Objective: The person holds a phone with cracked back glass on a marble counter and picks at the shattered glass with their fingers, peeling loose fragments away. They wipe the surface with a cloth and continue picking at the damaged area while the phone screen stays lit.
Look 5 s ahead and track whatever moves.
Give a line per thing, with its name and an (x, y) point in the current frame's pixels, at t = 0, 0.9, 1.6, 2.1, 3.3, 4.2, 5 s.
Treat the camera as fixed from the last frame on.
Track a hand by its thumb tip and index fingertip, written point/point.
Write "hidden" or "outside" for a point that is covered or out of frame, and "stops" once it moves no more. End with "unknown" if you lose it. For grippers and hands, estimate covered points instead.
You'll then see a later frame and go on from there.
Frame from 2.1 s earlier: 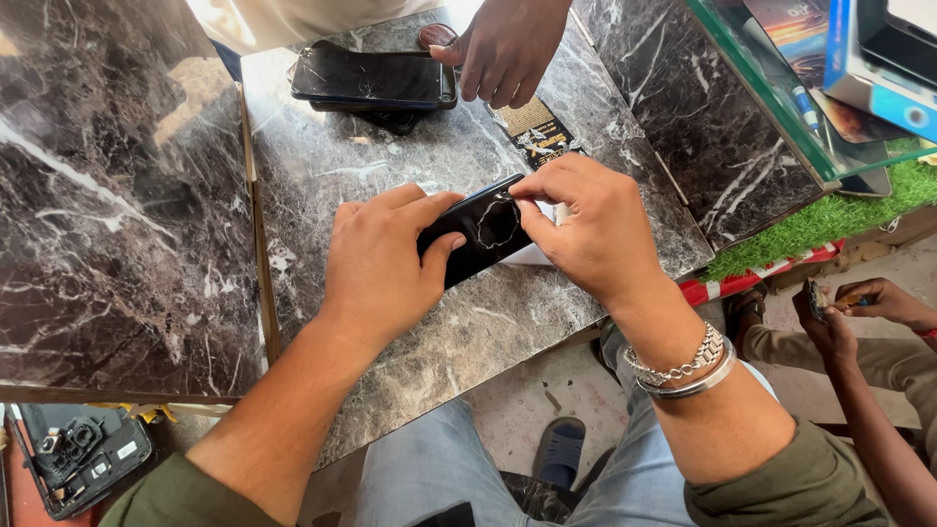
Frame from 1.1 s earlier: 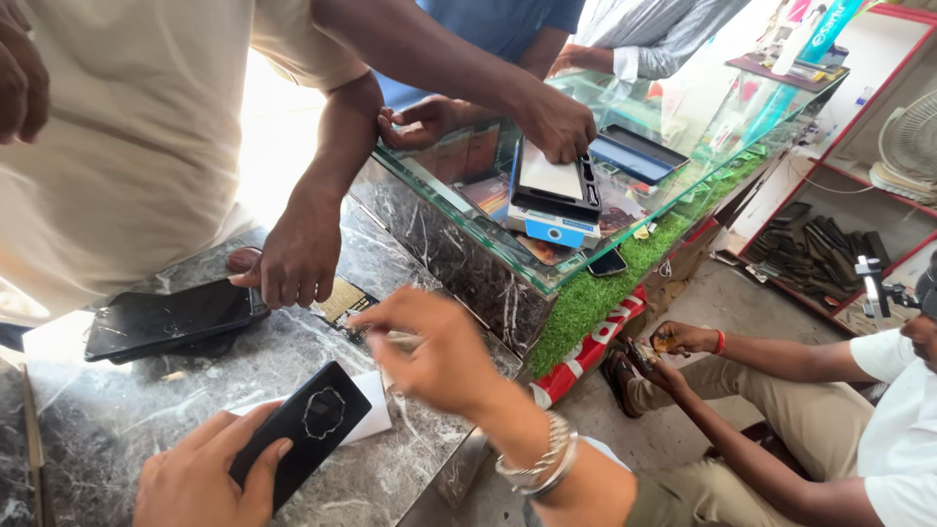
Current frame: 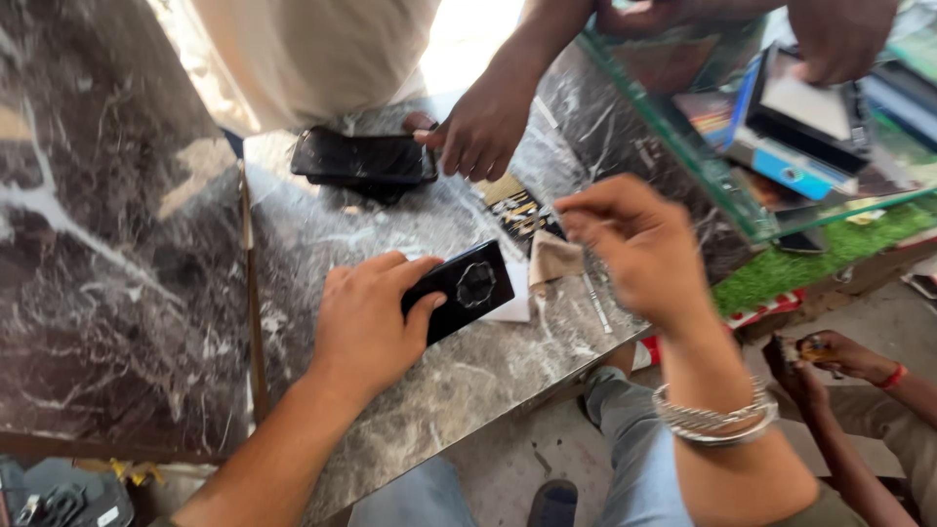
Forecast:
black smartphone with blue edge: (451, 294) (447, 297) (443, 308) (445, 310) (447, 304) (457, 273) (447, 279)
beige cleaning cloth: (555, 259) hidden hidden hidden (549, 256) (537, 256) (489, 254)
left hand: (436, 296)/(435, 262) (439, 297)/(439, 263) (440, 297)/(438, 270) (441, 299)/(438, 271) (429, 318)/(440, 266) (429, 285)/(408, 251) (436, 287)/(430, 264)
right hand: (572, 222)/(566, 207) (498, 268)/(473, 253) (493, 271)/(466, 258) (488, 277)/(467, 267) (554, 256)/(566, 233) (555, 248)/(556, 237) (511, 269)/(486, 254)

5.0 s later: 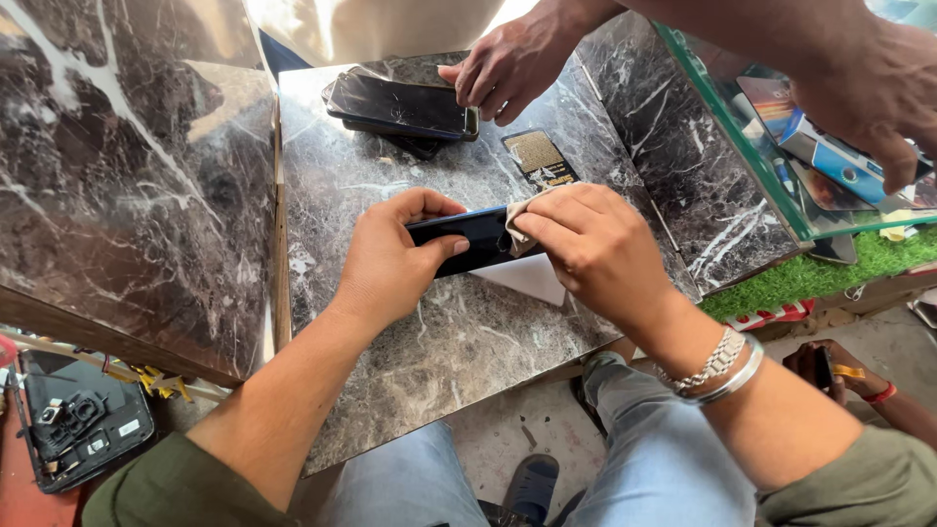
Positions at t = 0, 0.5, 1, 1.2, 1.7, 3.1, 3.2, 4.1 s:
beige cleaning cloth: (524, 220) (517, 227) (520, 230) (511, 230) (514, 230) (608, 223) stops
right hand: (545, 238)/(523, 218) (538, 234)/(516, 218) (542, 241)/(521, 224) (536, 238)/(516, 220) (533, 236)/(522, 227) (647, 217)/(652, 185) (633, 210)/(634, 187) (531, 230)/(524, 205)

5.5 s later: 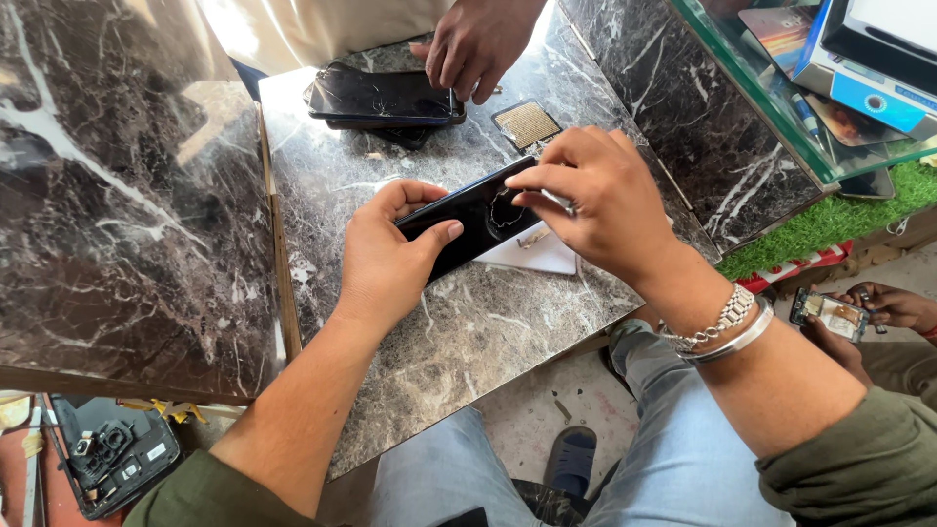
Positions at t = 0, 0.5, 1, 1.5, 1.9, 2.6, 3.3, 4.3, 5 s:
black smartphone with blue edge: (468, 218) (466, 217) (465, 220) (463, 223) (465, 222) (464, 223) (475, 239) stops
beige cleaning cloth: (612, 190) (612, 190) (612, 190) (627, 200) (674, 191) stops
small dust-removal sticker: (533, 237) (533, 237) (533, 237) (533, 237) (533, 237) (523, 238) (535, 183) (518, 200) (529, 189)
left hand: (458, 227)/(445, 201) (454, 223)/(441, 200) (453, 227)/(438, 202) (449, 231)/(433, 207) (449, 233)/(433, 204) (450, 231)/(434, 204) (460, 243)/(446, 210) (465, 253)/(460, 214) (467, 251)/(464, 214)
right hand: (521, 207)/(517, 186) (569, 163)/(564, 158) (604, 132)/(594, 113) (624, 190)/(607, 169) (543, 232)/(548, 214) (541, 243)/(541, 230) (550, 199)/(545, 185) (550, 208)/(532, 192) (552, 206)/(539, 189)

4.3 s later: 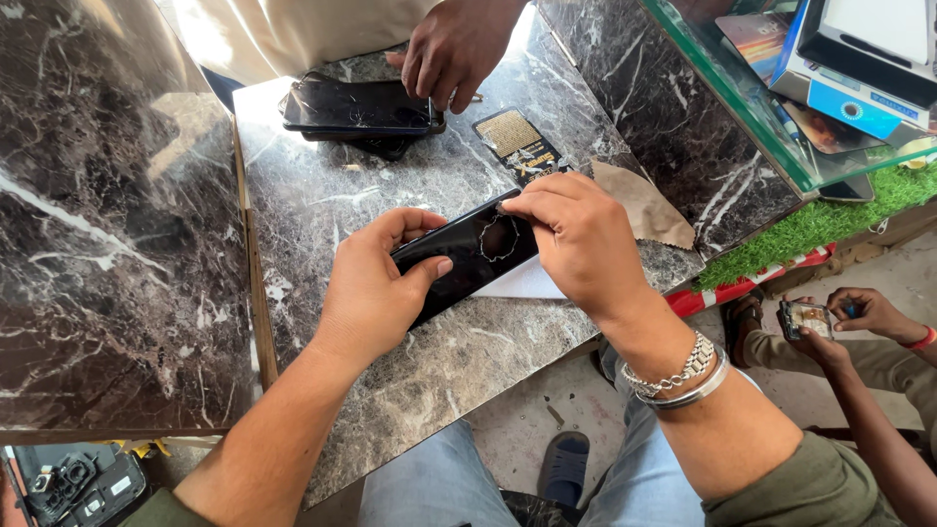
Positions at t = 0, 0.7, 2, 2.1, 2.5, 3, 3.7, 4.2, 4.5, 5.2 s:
small dust-removal sticker: (498, 212) (508, 201) (502, 207) (503, 206) (508, 200) (506, 202) (491, 218) (490, 234) (510, 197) (491, 226)
right hand: (532, 218)/(514, 203) (534, 216)/(521, 199) (533, 219)/(518, 201) (533, 219)/(517, 201) (534, 222)/(516, 204) (532, 220)/(517, 200) (540, 227)/(501, 214) (534, 227)/(500, 227) (540, 204)/(518, 186) (524, 228)/(507, 219)

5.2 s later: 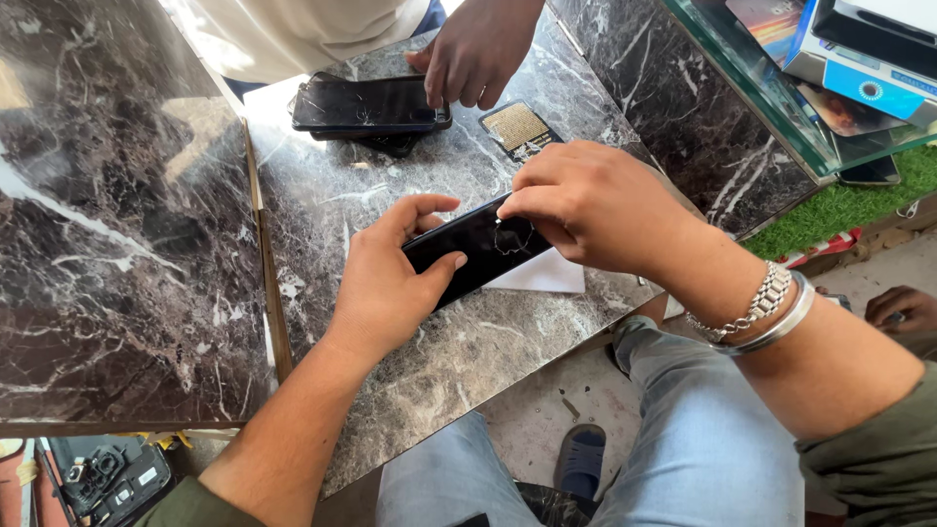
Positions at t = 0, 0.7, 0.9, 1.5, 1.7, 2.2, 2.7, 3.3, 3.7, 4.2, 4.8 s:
black smartphone with blue edge: (474, 249) (474, 254) (474, 254) (472, 256) (470, 260) (469, 254) (470, 256) (440, 203) (433, 201) stops
small dust-removal sticker: (498, 220) (489, 227) (494, 223) (491, 226) (491, 225) (492, 223) (487, 229) (468, 192) (468, 205) (470, 225) (460, 215)
left hand: (457, 262)/(454, 208) (461, 258)/(435, 207) (459, 258)/(429, 217) (457, 257)/(424, 219) (456, 258)/(423, 225) (457, 254)/(427, 202) (464, 265)/(442, 196) (410, 201)/(333, 160) (434, 215)/(422, 160) (418, 200)/(421, 149) (415, 199)/(421, 149)
right hand: (532, 221)/(514, 213) (524, 226)/(503, 219) (522, 224)/(497, 222) (517, 227)/(508, 225) (509, 241)/(521, 230) (514, 215)/(487, 210) (520, 221)/(500, 216) (493, 192)/(484, 170) (483, 209)/(480, 184) (483, 230)/(483, 219) (484, 229)/(472, 210)

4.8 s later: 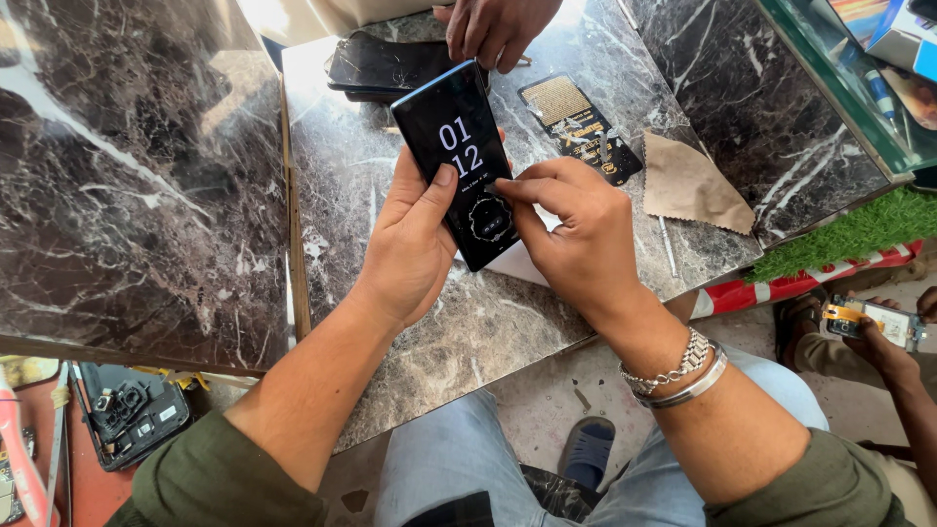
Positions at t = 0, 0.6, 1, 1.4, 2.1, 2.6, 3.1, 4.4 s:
right hand: (513, 204)/(503, 183) (515, 206)/(503, 187) (513, 203)/(497, 191) (514, 199)/(500, 191) (510, 202)/(492, 192) (532, 196)/(521, 177) (515, 204)/(506, 196) (508, 207)/(504, 192)

